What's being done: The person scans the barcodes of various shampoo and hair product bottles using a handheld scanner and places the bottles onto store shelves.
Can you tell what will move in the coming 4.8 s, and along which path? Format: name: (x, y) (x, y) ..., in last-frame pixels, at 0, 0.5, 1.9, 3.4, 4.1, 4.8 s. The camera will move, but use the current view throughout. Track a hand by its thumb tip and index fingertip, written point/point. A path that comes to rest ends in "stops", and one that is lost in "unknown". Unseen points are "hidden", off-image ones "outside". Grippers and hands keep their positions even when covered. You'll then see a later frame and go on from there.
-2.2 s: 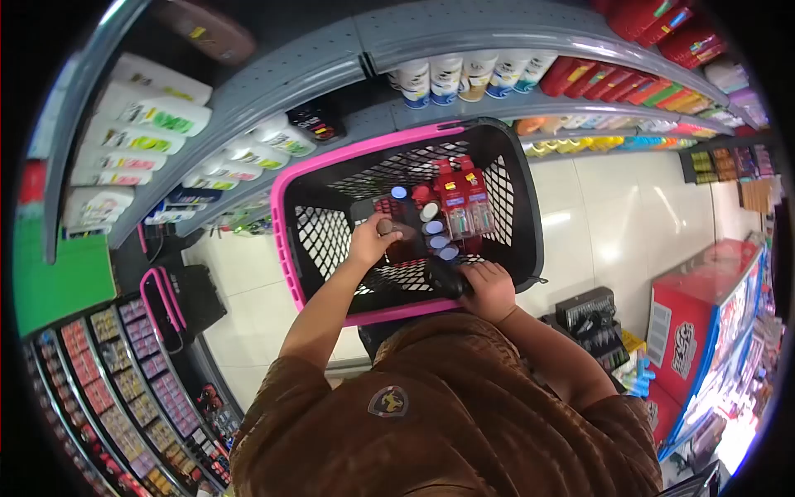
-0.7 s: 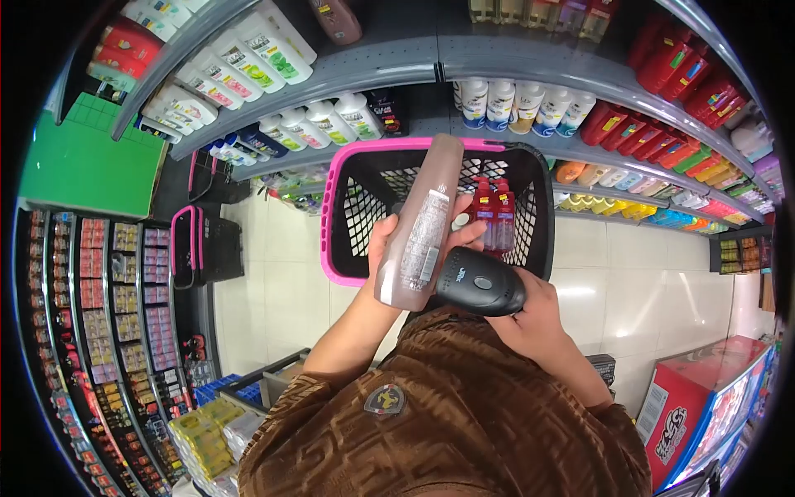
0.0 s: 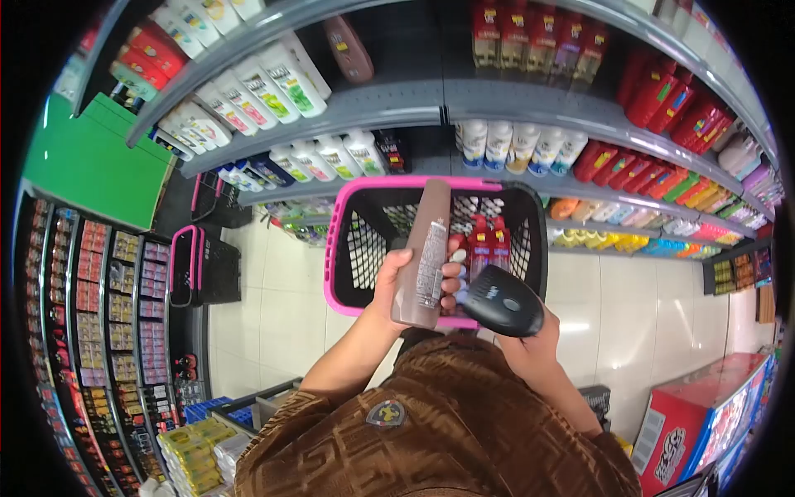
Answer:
brown shampoo bottle: (422, 253) (335, 72) (345, 50) (359, 63) stops
black handheld barcode scanner: (502, 301) (512, 281) (499, 281) (494, 283) (491, 275) (341, 289)
blue shampoo bottle: (438, 242) (438, 242) (438, 242) (419, 242) (341, 254) (323, 259)
left hand: (404, 248)/(457, 240) (374, 80)/(328, 64) (373, 69)/(322, 59) (413, 240)/(409, 226) (329, 233)/(336, 234) (304, 233)/(343, 220)
right hand: (495, 319)/(505, 297) (512, 302)/(522, 293) (508, 303)/(515, 288) (503, 303)/(509, 283) (491, 294)/(502, 279) (343, 310)/(350, 290)

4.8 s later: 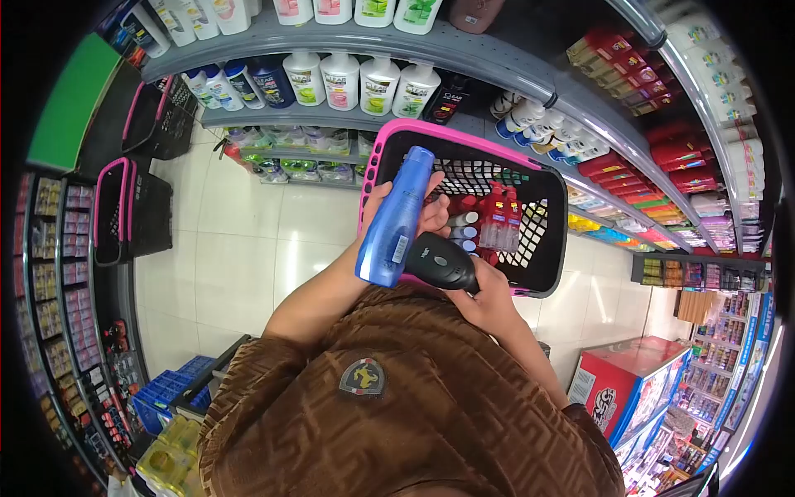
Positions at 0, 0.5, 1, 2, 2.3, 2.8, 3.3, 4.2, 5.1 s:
black handheld barcode scanner: (441, 262) (452, 268) (520, 236) (539, 251) (539, 250) (541, 249) (539, 250) (515, 241) (383, 209)
blue shampoo bottle: (395, 217) (404, 219) (475, 216) outside outside outside outside (468, 36) (468, 36)
left hand: (386, 182)/(440, 176) (396, 181)/(451, 176) (473, 206)/(469, 188) (507, 36)/outside (497, 30)/outside (502, 35)/outside (496, 33)/outside (513, 264)/(500, 256) (398, 227)/(395, 226)
right hand: (447, 289)/(455, 266) (456, 296)/(465, 271) (494, 265)/(505, 242) (529, 263)/(528, 262) (529, 263)/(528, 260) (532, 261)/(529, 257) (529, 262)/(528, 259) (509, 266)/(514, 251) (490, 227)/(521, 207)

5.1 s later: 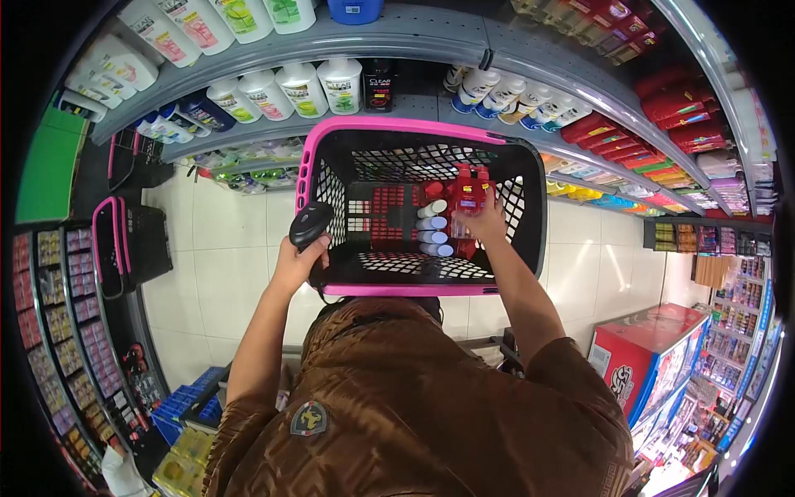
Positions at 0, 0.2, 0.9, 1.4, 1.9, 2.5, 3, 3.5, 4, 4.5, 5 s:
red-topped clear pump bottle: (465, 199) (462, 195) (463, 190) (351, 200) (360, 208) stops
red-topped clear pump bottle: (484, 186) (484, 186) (484, 186) (484, 186) (484, 186) (434, 211) (350, 239) stops
red-topped clear pump bottle: (434, 190) (434, 190) (434, 190) (434, 190) (434, 190) (434, 190) (434, 190) (440, 187) (350, 187) stops
right hand: (455, 217)/(491, 189) (449, 204)/(490, 180) (452, 177)/(472, 178) (358, 206)/(356, 190) (446, 179)/(457, 166) (427, 224)/(438, 193) (354, 245)/(346, 231) (434, 187)/(436, 185) (359, 187)/(358, 178) (381, 208)/(380, 199) (444, 262)/(450, 249)

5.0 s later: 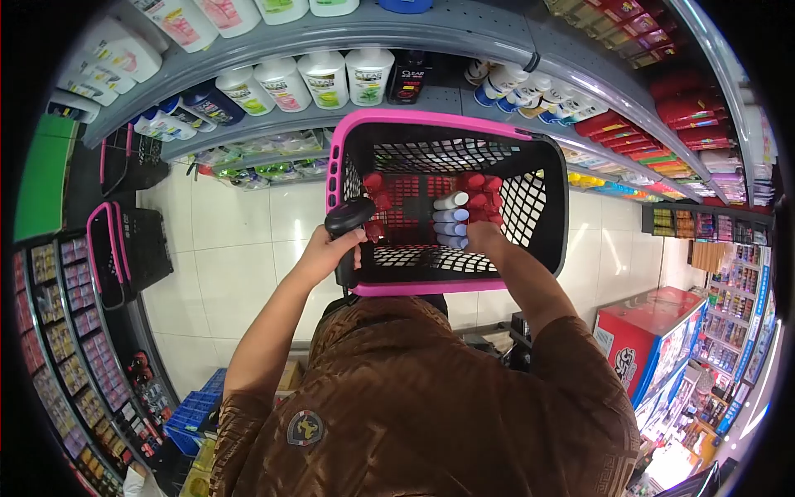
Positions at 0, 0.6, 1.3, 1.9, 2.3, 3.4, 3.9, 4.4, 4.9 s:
black handheld barcode scanner: (349, 217) (326, 218) (399, 230) (395, 310) (400, 303) (371, 249) (348, 261) (363, 262) (363, 253)
lavender shampoo bottle: (455, 242) (456, 262) (404, 262) (477, 361) (480, 317) outside outside outside outside
left hand: (361, 233)/(361, 237) (345, 241)/(349, 241) (424, 264)/(408, 227) (396, 353)/(395, 329) (400, 344)/(398, 323) (389, 280)/(378, 278) (366, 295)/(361, 285) (376, 293)/(370, 285) (376, 286)/(369, 278)
right hand: (469, 254)/(473, 241) (483, 257)/(499, 244) (442, 201)/(450, 173) (498, 233)/(419, 205) (495, 234)/(417, 199) outside outside outside outside

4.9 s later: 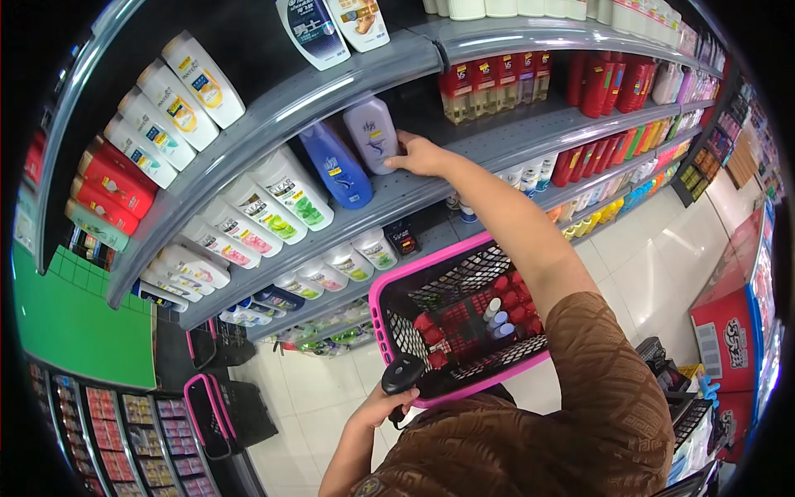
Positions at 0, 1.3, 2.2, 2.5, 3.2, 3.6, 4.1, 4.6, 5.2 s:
black handheld barcode scanner: (402, 374) (395, 382) (394, 383) (411, 380) (419, 375) (438, 370) (424, 386) (424, 352) (419, 418)
lavender shampoo bottle: (503, 331) (503, 331) (503, 331) (503, 331) (503, 331) (500, 328) (499, 332) (494, 339) (473, 336)
left hand: (417, 393)/(414, 390) (406, 402)/(403, 401) (409, 400)/(404, 401) (424, 400)/(420, 396) (438, 389)/(434, 386) (460, 383)/(452, 376) (445, 399)/(438, 391) (458, 377)/(445, 339) (439, 443)/(429, 414)
right hand: (386, 165)/(387, 139) (374, 151)/(378, 131) (384, 153)/(386, 133) (385, 154)/(386, 134) (456, 235)/(459, 228) (504, 333)/(505, 330) (505, 339)/(501, 331) (534, 327)/(552, 308) (485, 333)/(453, 325)

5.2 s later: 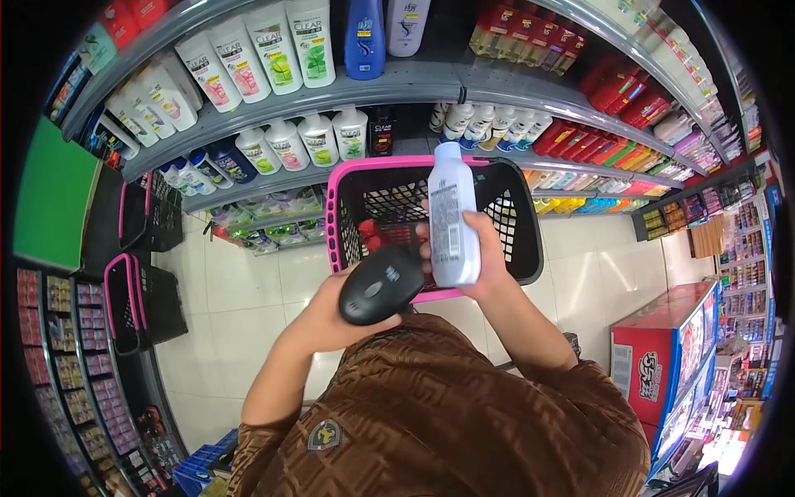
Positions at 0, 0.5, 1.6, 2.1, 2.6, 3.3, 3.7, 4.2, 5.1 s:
black handheld barcode scanner: (380, 286) (341, 326) (398, 289) (418, 284) (436, 275) (416, 293) (408, 302) (418, 293) (402, 297)
lavender shampoo bottle: (452, 216) (383, 259) (461, 71) (414, 32) (401, 34) (402, 35) (402, 35) (410, 34) (408, 32)
left hand: (398, 322)/(392, 285) (345, 350)/(345, 323) (418, 314)/(414, 293) (443, 303)/(438, 285) (455, 298)/(448, 276) (437, 315)/(431, 295) (432, 321)/(423, 309) (439, 315)/(432, 296) (420, 320)/(414, 301)
right hand: (470, 211)/(431, 204) (396, 272)/(365, 265) (446, 96)/(470, 60) (405, 45)/(427, 26) (414, 69)/(421, 57) (434, 32)/(432, 35) (409, 38)/(406, 23) (421, 39)/(420, 19) (406, 56)/(400, 31)

